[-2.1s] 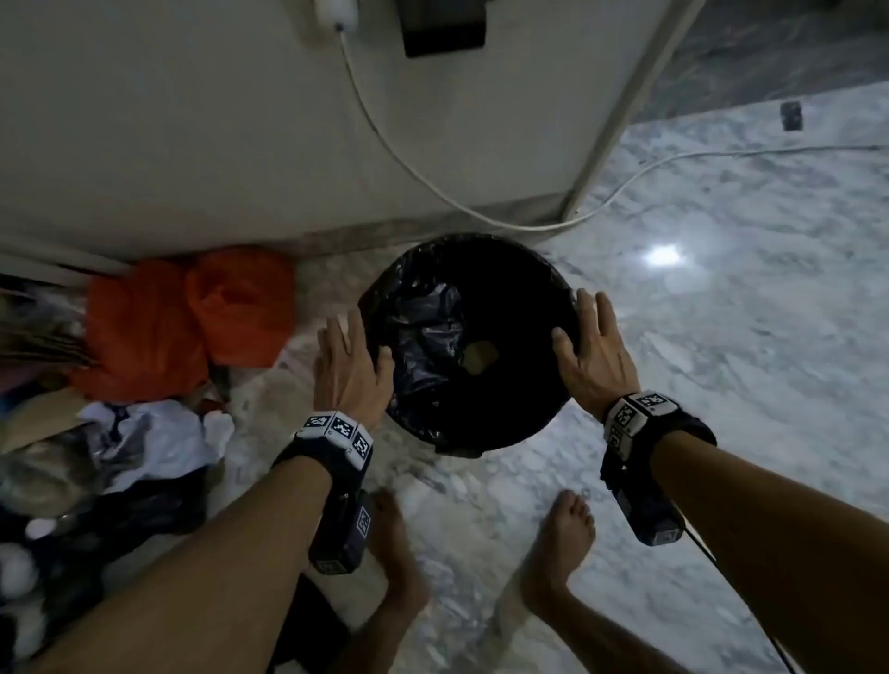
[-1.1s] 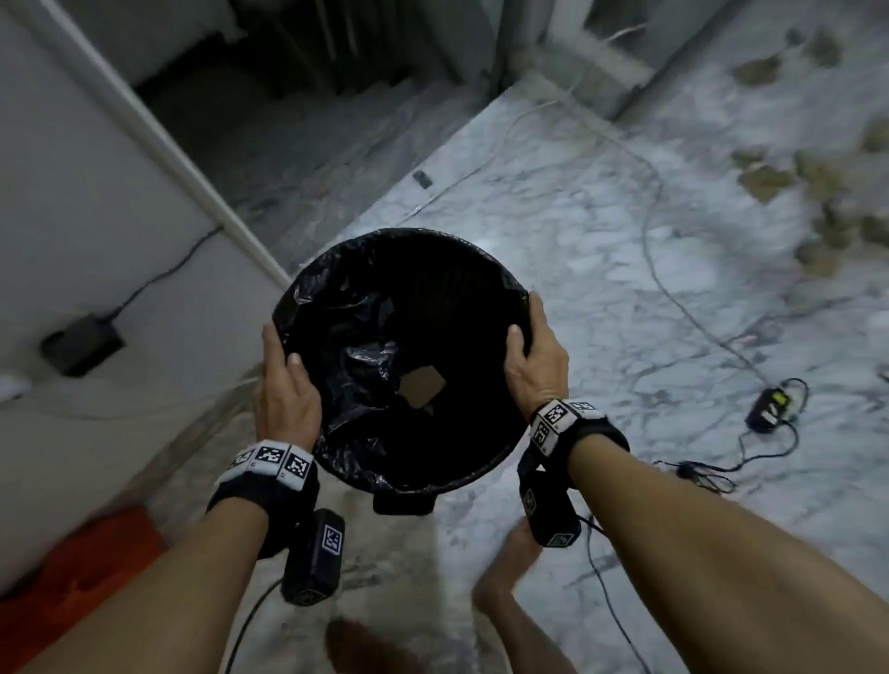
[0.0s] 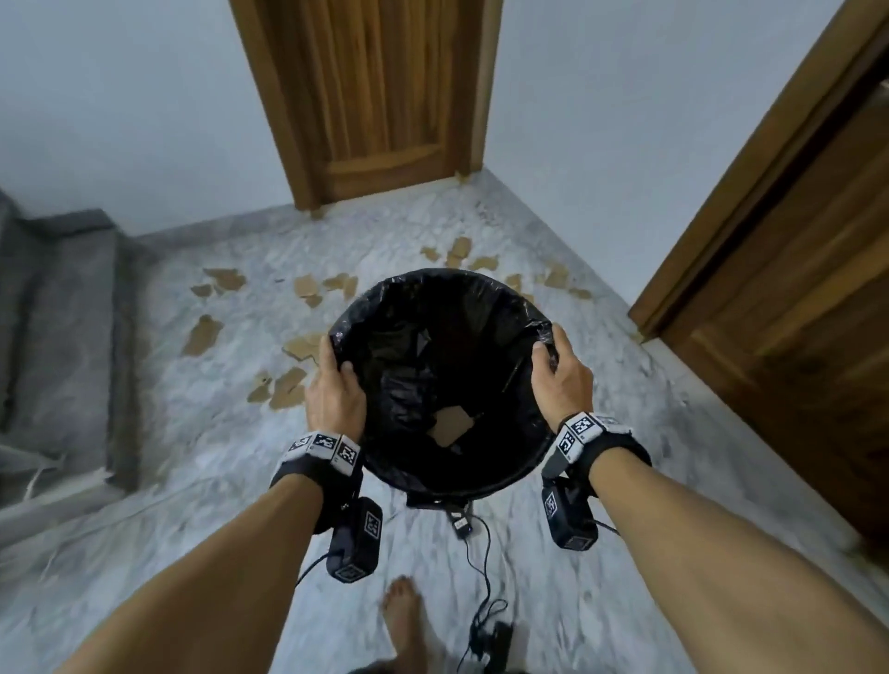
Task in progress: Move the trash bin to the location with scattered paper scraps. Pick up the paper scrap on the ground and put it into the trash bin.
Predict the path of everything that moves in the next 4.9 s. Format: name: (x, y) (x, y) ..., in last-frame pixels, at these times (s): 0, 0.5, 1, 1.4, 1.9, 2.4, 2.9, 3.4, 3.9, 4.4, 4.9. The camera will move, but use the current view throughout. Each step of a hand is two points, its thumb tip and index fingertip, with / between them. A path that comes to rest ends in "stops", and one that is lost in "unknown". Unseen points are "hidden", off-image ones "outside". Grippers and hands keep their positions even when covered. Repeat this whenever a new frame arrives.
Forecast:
black trash bin with liner: (442, 382) (544, 259) (590, 275) (568, 311) (558, 328) (594, 370) stops
small bunch of cardboard scraps: hidden hidden hidden hidden hidden (471, 357) (467, 383) (435, 372) (363, 381) (369, 389) (400, 355)
squarish cardboard scraps: hidden hidden hidden (477, 344) (477, 344) (477, 344) (472, 346) (462, 361) (375, 361) (361, 375) (419, 351)
left hand: (346, 363)/(326, 333) (471, 224)/(455, 202) (546, 253)/(535, 241) (532, 306)/(520, 297) (525, 317)/(516, 310) (461, 336)/(456, 335) (472, 394)/(461, 382) (437, 380)/(433, 378) (367, 385)/(361, 387) (368, 389)/(355, 390) (402, 356)/(398, 366)
right hand: (540, 340)/(556, 319) (638, 234)/(650, 230) (647, 261)/(654, 258) (611, 296)/(615, 298) (593, 316)/(604, 319) (485, 298)/(489, 294) (462, 358)/(482, 341) (455, 367)/(473, 350) (372, 370)/(381, 351) (360, 372)/(363, 362) (425, 349)/(425, 350)

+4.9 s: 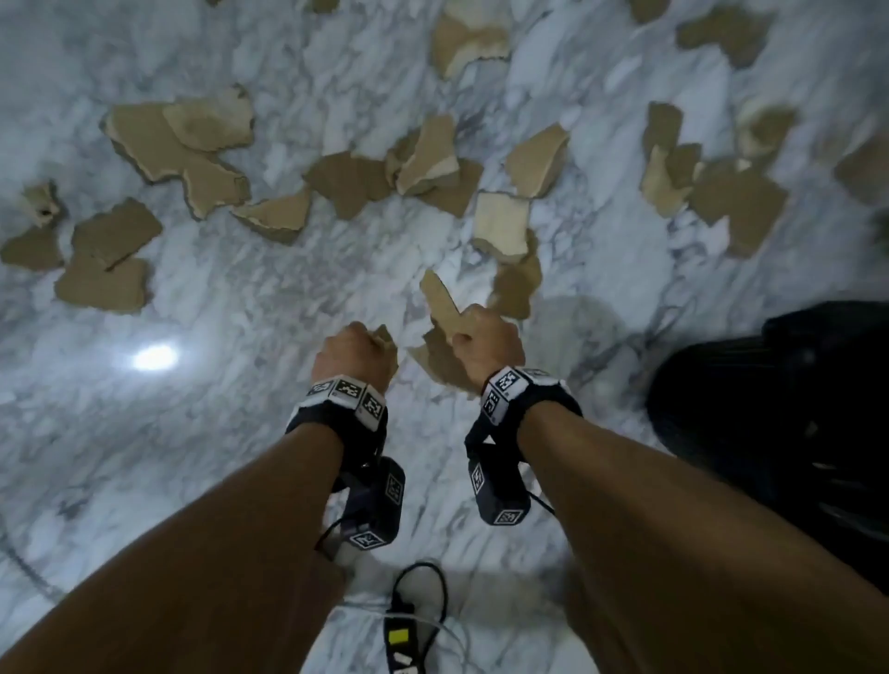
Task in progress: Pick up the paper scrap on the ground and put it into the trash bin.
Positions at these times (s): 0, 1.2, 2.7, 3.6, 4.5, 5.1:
bunch of brown cardboard scraps: (108, 257) (108, 257) (114, 241) (74, 238) (65, 211) (587, 121)
bunch of large pale cardboard scraps: (181, 142) (181, 142) (164, 152) (175, 211) (151, 165) (731, 128)
left hand: (390, 334)/(372, 352) (685, 276)/(593, 264) (115, 240)/(48, 285) (47, 221)/(60, 230) (46, 192)/(27, 189) (651, 67)/(587, 43)
right hand: (460, 334)/(461, 326) (802, 339)/(786, 321) (162, 182)/(160, 113) (164, 225)/(191, 178) (165, 189)/(164, 164) (733, 196)/(748, 159)

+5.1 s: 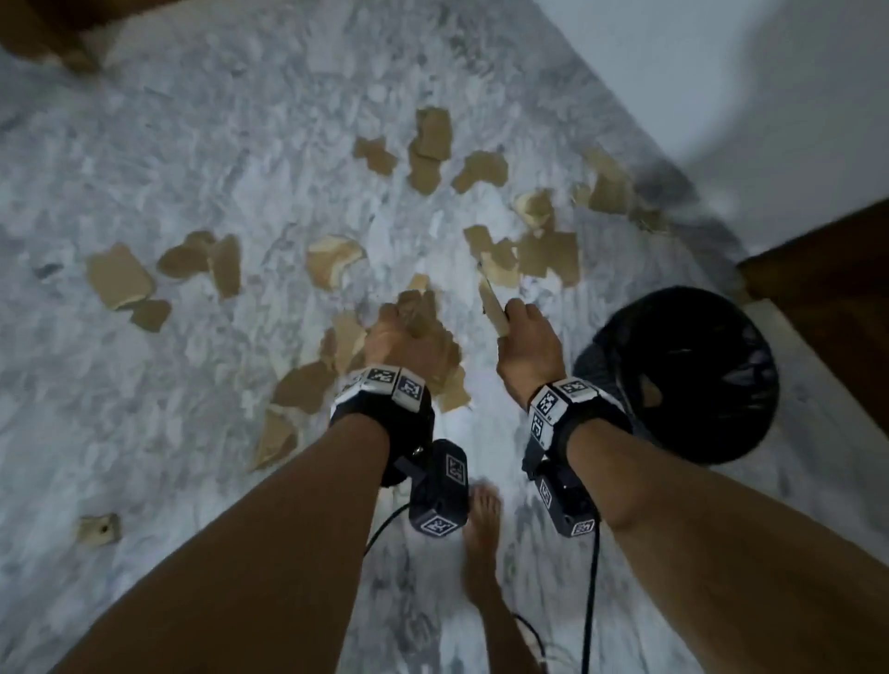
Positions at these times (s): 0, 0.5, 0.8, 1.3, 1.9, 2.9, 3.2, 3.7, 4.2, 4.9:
bunch of brown cardboard scraps: (431, 341) (714, 361) hidden hidden hidden hidden hidden hidden hidden hidden
bunch of large pale cardboard scraps: (493, 306) (733, 374) hidden hidden hidden hidden hidden hidden hidden hidden
bunch of folded cardboard scraps: (344, 343) (344, 343) (344, 343) (344, 343) (344, 343) (357, 347) (389, 348) (595, 260) (669, 380) hidden
stack of brown and pale cardboard scraps: (303, 386) (303, 386) (303, 386) (303, 386) (291, 394) (421, 355) (433, 359) (648, 260) (684, 388) hidden
left hand: (442, 325)/(411, 315) (707, 346)/(671, 339) (572, 348)/(540, 339) (288, 419)/(270, 412) (287, 443)/(276, 436) (363, 361)/(332, 352) (392, 361)/(386, 363) (594, 271)/(571, 263) (676, 357)/(625, 346) (73, 373)/(62, 389)
right hand: (509, 342)/(506, 322) (731, 371)/(750, 371) (620, 345)/(632, 335) (319, 390)/(326, 370) (306, 405)/(304, 379) (410, 364)/(427, 367) (425, 373)/(439, 371) (628, 275)/(646, 272) (696, 362)/(723, 372) (155, 363)/(194, 348)

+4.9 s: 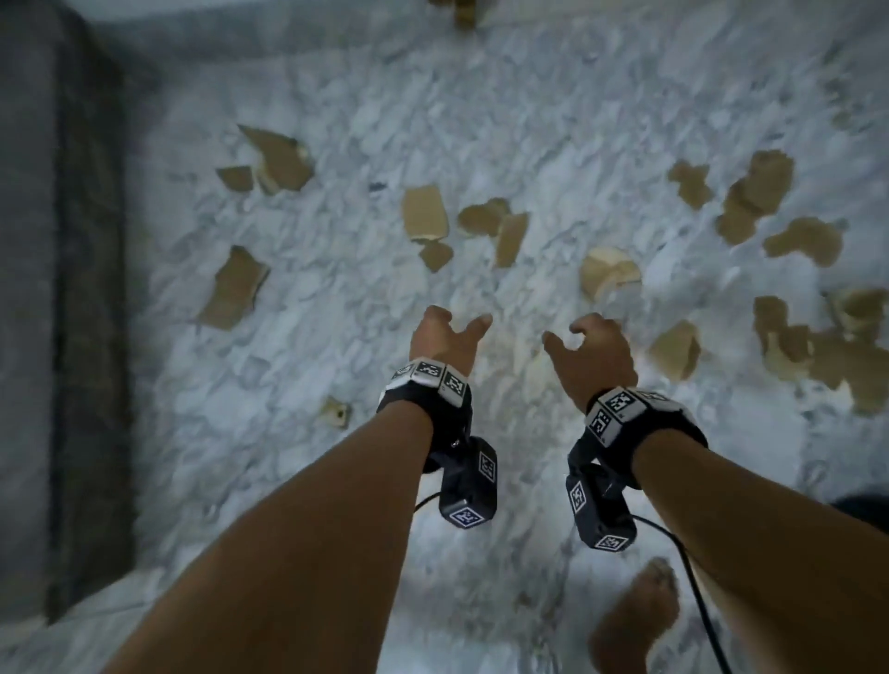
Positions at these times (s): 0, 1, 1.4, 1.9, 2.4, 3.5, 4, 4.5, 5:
bunch of torn cardboard scraps: (233, 288) (233, 288) (233, 288) (250, 269) (261, 238) (302, 209) (449, 153) (734, 273) outside
long pointed cardboard scraps: (279, 158) (279, 158) (279, 158) (270, 150) (279, 165) (320, 182) (503, 147) (809, 308) outside
left hand: (490, 310)/(450, 313) (351, 403)/(319, 410) (304, 342)/(302, 350) (256, 270)/(251, 266) (247, 237)/(251, 236) (298, 210)/(293, 207) (449, 149)/(452, 125) (736, 266)/(712, 257) outside
right hand: (547, 332)/(568, 330) (314, 322)/(324, 310) (314, 274)/(325, 263) (272, 180)/(293, 150) (282, 197)/(309, 165) (326, 206)/(336, 209) (499, 194)/(505, 197) (776, 341)/(768, 356) outside

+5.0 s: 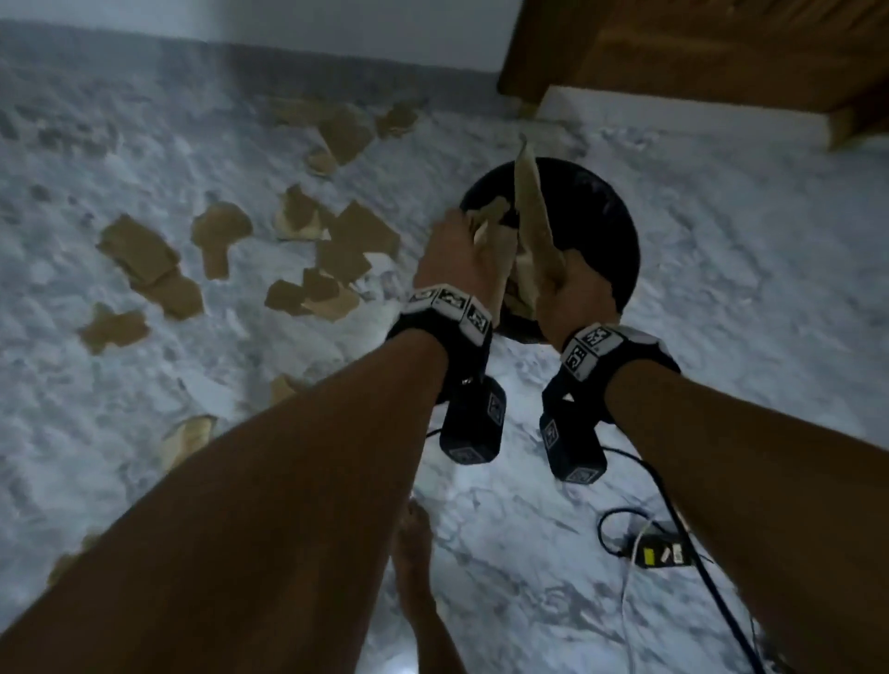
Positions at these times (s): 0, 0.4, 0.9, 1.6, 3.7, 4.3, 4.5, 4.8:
bunch of torn cardboard scraps: (492, 250) (509, 267) hidden hidden hidden hidden hidden hidden
long pointed cardboard scraps: (533, 222) (535, 271) hidden hidden hidden hidden hidden hidden
flat and curled cardboard scraps: outside outside outside (47, 672) (226, 443) (301, 415) (379, 307) (526, 228)
bunch of rounded cardboard scraps: (91, 576) (91, 576) (91, 576) (91, 577) (292, 417) (338, 416) (416, 313) (574, 239)
left hand: (495, 236)/(473, 240) (506, 261)/(460, 254) (205, 513)/(192, 514) outside/(99, 653) (237, 460)/(216, 451) (297, 421)/(281, 409) (384, 310)/(360, 289) (542, 213)/(509, 193)
right hand: (545, 271)/(549, 275) (541, 274)/(554, 275) (252, 477)/(267, 463) (99, 577)/(105, 537) (294, 407)/(312, 387) (336, 411)/(350, 412) (415, 320)/(432, 314) (555, 239)/(576, 244)

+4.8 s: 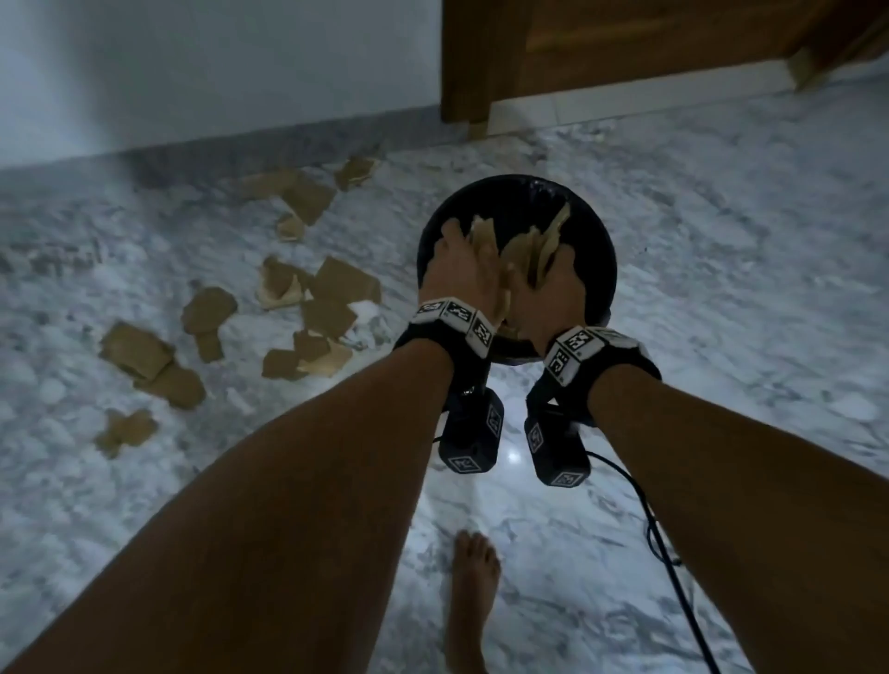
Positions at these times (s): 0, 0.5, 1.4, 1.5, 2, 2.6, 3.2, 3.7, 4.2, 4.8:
small jagged cardboard scrap: (126, 431) (126, 431) (136, 427) (152, 427) (157, 413) (187, 371) (215, 314) (453, 176) hidden hidden
long bunch of brown cardboard scraps: (149, 363) (149, 363) (135, 357) (141, 355) (166, 358) (211, 316) (264, 286) (513, 162) (488, 245) hidden
left hand: (490, 241)/(457, 227) (324, 300)/(305, 302) (105, 415)/(90, 419) (139, 420)/(111, 419) (140, 410)/(137, 414) (174, 380)/(175, 381) (202, 323)/(198, 320) (439, 177)/(433, 174) (440, 248)/(429, 255) (256, 370)/(247, 358)
right hand: (513, 261)/(538, 260) (390, 309)/(412, 305) (117, 367)/(147, 340) (120, 371)/(155, 335) (154, 360)/(169, 337) (204, 328)/(221, 294) (254, 296)/(263, 293) (508, 169)/(522, 167) (484, 231)/(496, 237) (301, 343)/(331, 336)

